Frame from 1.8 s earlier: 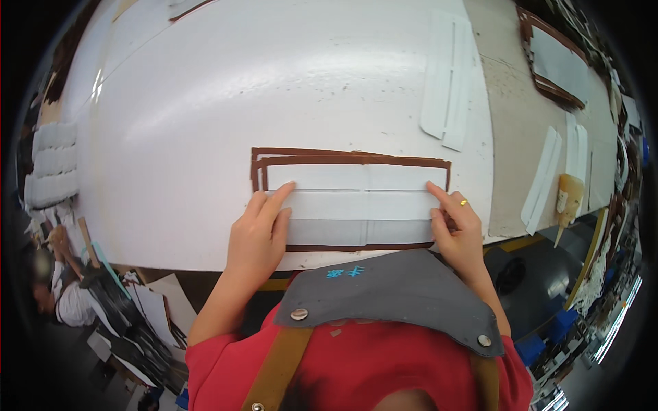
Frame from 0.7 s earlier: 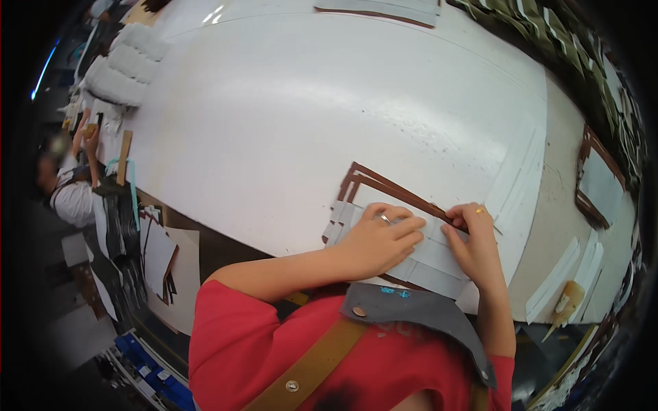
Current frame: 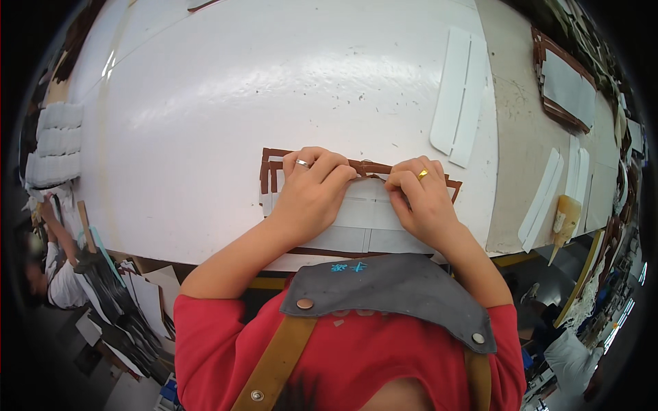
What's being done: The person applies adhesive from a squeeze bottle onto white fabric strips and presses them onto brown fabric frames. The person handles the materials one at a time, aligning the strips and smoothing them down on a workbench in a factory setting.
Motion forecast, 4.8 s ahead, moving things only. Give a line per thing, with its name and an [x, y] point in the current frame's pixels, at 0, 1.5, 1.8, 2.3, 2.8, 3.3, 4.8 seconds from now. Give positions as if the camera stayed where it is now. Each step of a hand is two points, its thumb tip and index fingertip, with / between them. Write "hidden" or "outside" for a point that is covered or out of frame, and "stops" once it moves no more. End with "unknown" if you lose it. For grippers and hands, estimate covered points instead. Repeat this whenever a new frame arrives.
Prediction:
brown-edged grey fabric panel: [365, 214] outside outside outside outside outside outside
left hand: [343, 181]/[351, 175] outside outside outside outside outside outside
right hand: [395, 189]/[392, 184] outside outside outside stops

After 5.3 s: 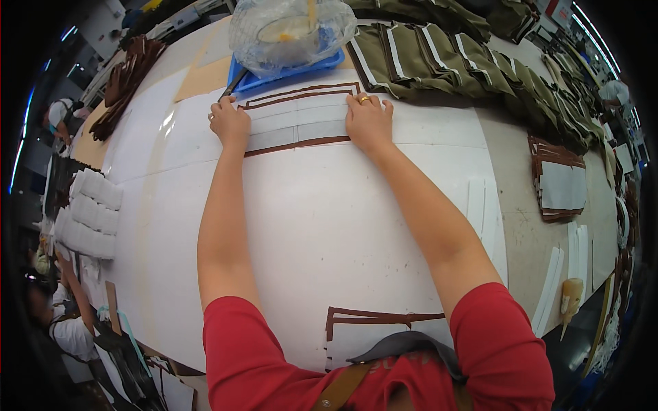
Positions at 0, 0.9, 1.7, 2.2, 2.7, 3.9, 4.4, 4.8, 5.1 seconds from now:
brown-edged grey fabric panel: [296, 123] [297, 175] stops
brown-edged grey fabric panel: [372, 334] [372, 334] [372, 334] [372, 334] [372, 334] [372, 334] [372, 334] [392, 355] [393, 358]
white slotted fabric strip: [550, 288] [550, 288] [555, 260] [456, 284] [401, 339] stops
left hand: [241, 109]/[235, 99] [302, 137]/[299, 127] [405, 265]/[410, 253] [384, 289]/[388, 278] [338, 359]/[327, 355] [332, 351]/[339, 334] [329, 349]/[337, 335] [381, 349]/[387, 344] [379, 351]/[388, 347]
right hand: [352, 111]/[351, 99] [566, 229]/[563, 224] [554, 246]/[553, 245] [511, 282]/[508, 264] [456, 344]/[470, 318] [452, 344]/[451, 322] [466, 332]/[464, 321] [420, 322]/[421, 311] [418, 320]/[418, 316]

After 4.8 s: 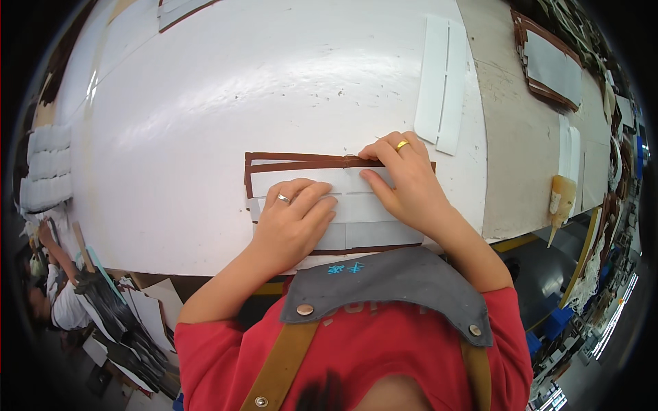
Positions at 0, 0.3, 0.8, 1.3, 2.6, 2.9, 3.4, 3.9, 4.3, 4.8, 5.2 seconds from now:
brown-edged grey fabric panel: [345, 226] [344, 222] [344, 218] [269, 155] [219, 3] [223, 1] [217, 6] outside stops
white slotted fabric strip: [344, 195] [345, 197] [345, 198] [280, 136] outside outside outside outside stops
white slotted fabric strip: [440, 82] [440, 82] [440, 82] [440, 82] [440, 82] [440, 82] [440, 82] [444, 86] [453, 90] [479, 100] [529, 96]
left hand: [323, 212]/[328, 203] [323, 216]/[332, 210] [323, 220]/[332, 211] [203, 138]/[203, 122] [161, 19]/[163, 18] [166, 19]/[165, 18] [154, 15]/[151, 11] [247, 12]/outside [430, 74]/[411, 55] [465, 94]/[439, 65] [432, 70]/[413, 40]
right hand: [371, 175]/[369, 159] [368, 173]/[366, 166] [367, 177]/[364, 171] [373, 129]/[366, 114] outside outside [457, 22]/[456, 23] [417, 36]/[423, 30] [436, 42]/[437, 39] [462, 71]/[452, 75] [521, 77]/[509, 74]

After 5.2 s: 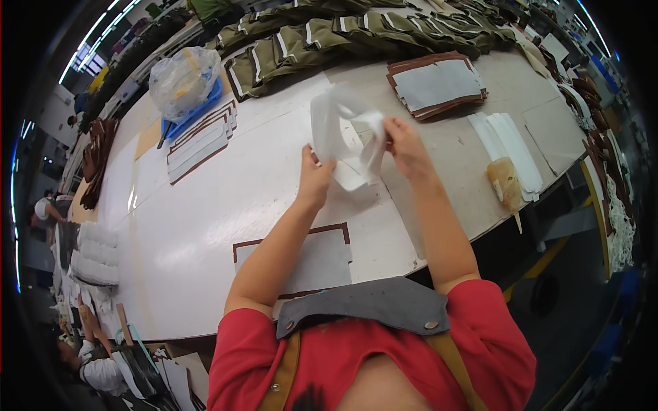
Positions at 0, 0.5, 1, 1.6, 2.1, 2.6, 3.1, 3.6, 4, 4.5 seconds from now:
white slotted fabric strip: [325, 134] [381, 135] stops
white slotted fabric strip: hidden hidden hidden hidden hidden [348, 151] [365, 199] [374, 198] stops
white slotted fabric strip: hidden hidden hidden hidden hidden hidden hidden [405, 189] [417, 192] [418, 199]
white slotted fabric strip: [370, 134] [424, 130] [403, 160] [417, 158] [421, 155] [510, 164] [461, 178] [451, 202] [515, 169] [454, 196]
left hand: [332, 159]/[318, 144] [384, 158]/[372, 131] [410, 187]/[411, 177] [410, 193]/[417, 176] [411, 189]/[415, 181] [342, 158]/[345, 155] [352, 205]/[348, 187] [396, 202]/[401, 205] [406, 195]/[397, 183] [368, 199]/[370, 188]
right hand: [390, 119]/[383, 124] [440, 149]/[440, 153] [412, 172]/[408, 177] [412, 180]/[417, 174] [419, 182]/[423, 175] [520, 170]/[514, 167] [472, 181]/[475, 185] [468, 200]/[466, 202] [513, 178]/[520, 164] [500, 172]/[516, 169]

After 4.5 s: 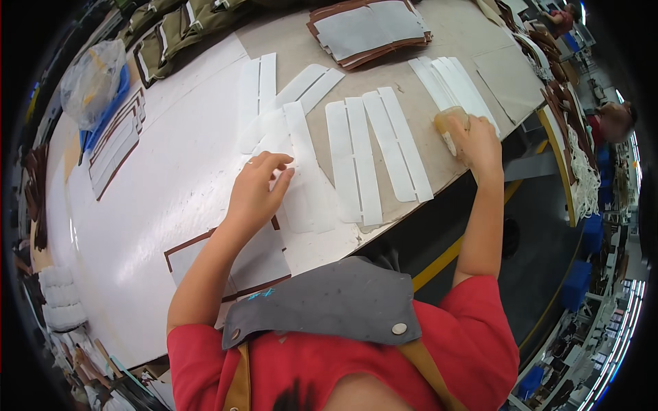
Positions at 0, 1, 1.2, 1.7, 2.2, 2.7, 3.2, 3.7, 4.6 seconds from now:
glue squeeze bottle: [452, 127] [341, 67] [327, 63] [323, 62] [332, 110] [352, 144] [331, 61] [336, 102] [367, 111]
left hand: [292, 173]/[292, 159] [280, 173]/[284, 164] stops
right hand: [450, 122]/[468, 117] [349, 55]/[345, 59] [332, 50]/[333, 57] [325, 50]/[329, 56] [334, 95]/[339, 99] [368, 124]/[354, 127] [333, 49]/[337, 52] [340, 89]/[343, 89] [365, 131]/[378, 85]

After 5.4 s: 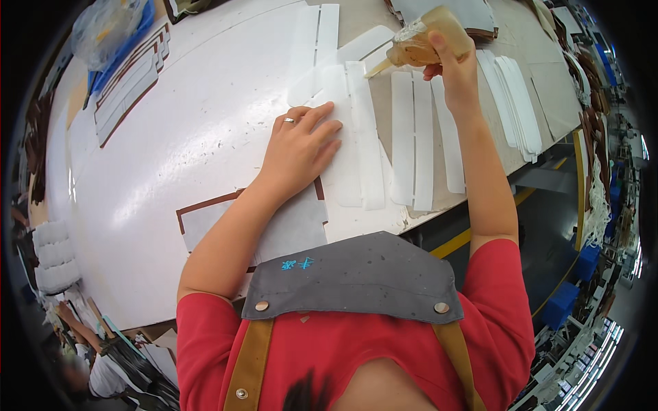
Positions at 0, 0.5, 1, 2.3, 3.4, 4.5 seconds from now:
glue squeeze bottle: [427, 41] [437, 108] [486, 86] [460, 150] [469, 115] [487, 61]
left hand: [331, 143]/[336, 128] [330, 141]/[334, 126] [328, 141]/[331, 126] [386, 167]/[393, 147] stops
right hand: [433, 32]/[427, 38] [447, 102]/[444, 94] [511, 90]/[483, 75] [476, 137]/[467, 131] [484, 106]/[478, 104] [489, 61]/[498, 60]

